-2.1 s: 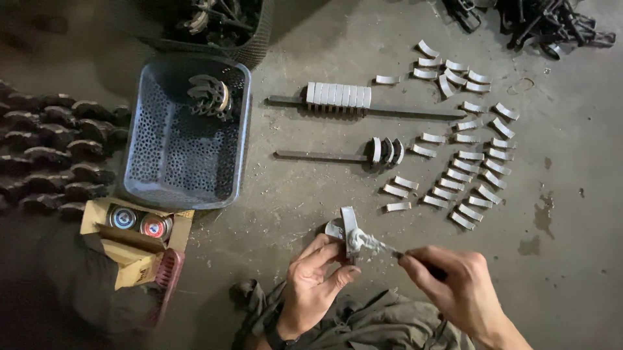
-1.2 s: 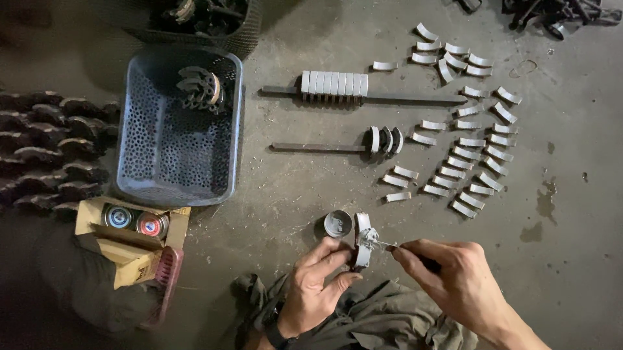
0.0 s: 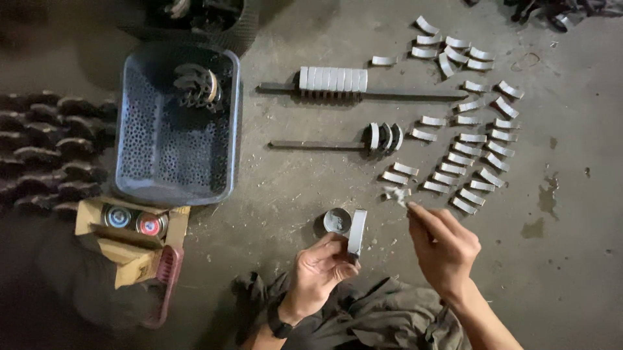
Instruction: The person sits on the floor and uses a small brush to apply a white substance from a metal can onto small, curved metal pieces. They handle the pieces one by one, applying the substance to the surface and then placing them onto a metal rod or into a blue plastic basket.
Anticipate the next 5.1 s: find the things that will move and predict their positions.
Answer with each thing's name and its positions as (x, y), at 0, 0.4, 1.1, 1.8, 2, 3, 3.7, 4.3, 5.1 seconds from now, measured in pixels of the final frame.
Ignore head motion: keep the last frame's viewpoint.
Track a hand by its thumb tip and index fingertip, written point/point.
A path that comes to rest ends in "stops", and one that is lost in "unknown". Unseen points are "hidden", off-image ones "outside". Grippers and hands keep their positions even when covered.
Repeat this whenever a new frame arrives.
small dark-handled applicator brush: (411, 209) (433, 212) (399, 208) (362, 217) (374, 211) (386, 230) (389, 254) (396, 241) (441, 197)
curved metal piece: (356, 233) (352, 148) (369, 136) stops
curved metal piece: (186, 85) (186, 85) (186, 85) (179, 83) (207, 117) (350, 228) (354, 232) (364, 246) (339, 170)
left hand: (354, 265)/(356, 247) (352, 167)/(349, 163) (335, 177)/(334, 167) (203, 93)/(196, 94) (210, 138)/(215, 135) (356, 267)/(350, 249) (355, 268)/(346, 250) (354, 276)/(351, 259) (337, 190)/(337, 184)
right hand: (408, 222)/(409, 209) (436, 217)/(436, 207) (398, 213)/(403, 204) (361, 223)/(364, 213) (375, 216)/(380, 204) (392, 241)/(388, 239) (394, 263)/(390, 252) (402, 246)/(400, 239) (442, 205)/(430, 208)

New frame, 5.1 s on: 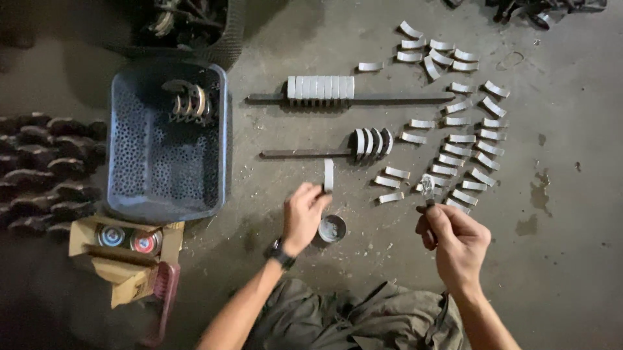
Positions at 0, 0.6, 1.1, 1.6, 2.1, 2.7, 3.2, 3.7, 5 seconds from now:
small dark-handled applicator brush: (429, 202) (392, 213) (386, 210) (397, 210) (384, 220) (344, 227) (388, 210) (370, 254) (381, 248)
curved metal piece: (328, 177) (348, 147) (344, 143) (352, 144) stops
curved metal piece: (177, 87) (177, 87) (177, 87) (177, 87) (177, 87) (164, 81) (294, 228) (343, 236) (348, 247)
left hand: (327, 197)/(327, 192) (346, 168)/(342, 156) (338, 170)/(332, 168) (351, 161)/(344, 158) (307, 161)/(302, 156) (186, 81)/(181, 86) (295, 231)/(302, 227) (354, 274)/(351, 254) (346, 280)/(340, 262)
right hand: (431, 210)/(420, 213) (398, 219)/(390, 218) (389, 220)/(388, 218) (397, 218)/(394, 215) (381, 221)/(386, 215) (343, 231)/(346, 220) (392, 222)/(396, 203) (380, 257)/(375, 258) (387, 255)/(386, 247)

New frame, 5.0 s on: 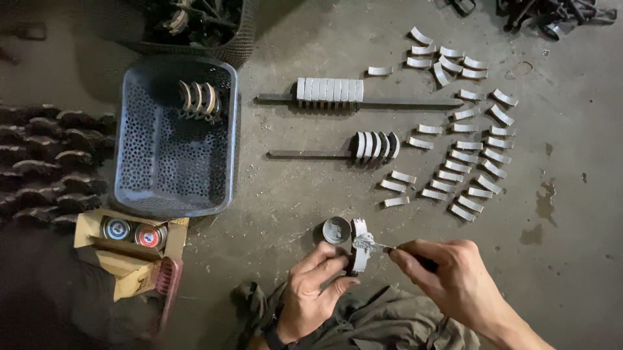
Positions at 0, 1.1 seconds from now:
small dark-handled applicator brush: (391, 250) (406, 222)
curved metal piece: (360, 246) (340, 151)
left hand: (356, 279)/(351, 261) (339, 169)/(337, 164)
right hand: (398, 257)/(396, 248) (414, 229)/(407, 225)

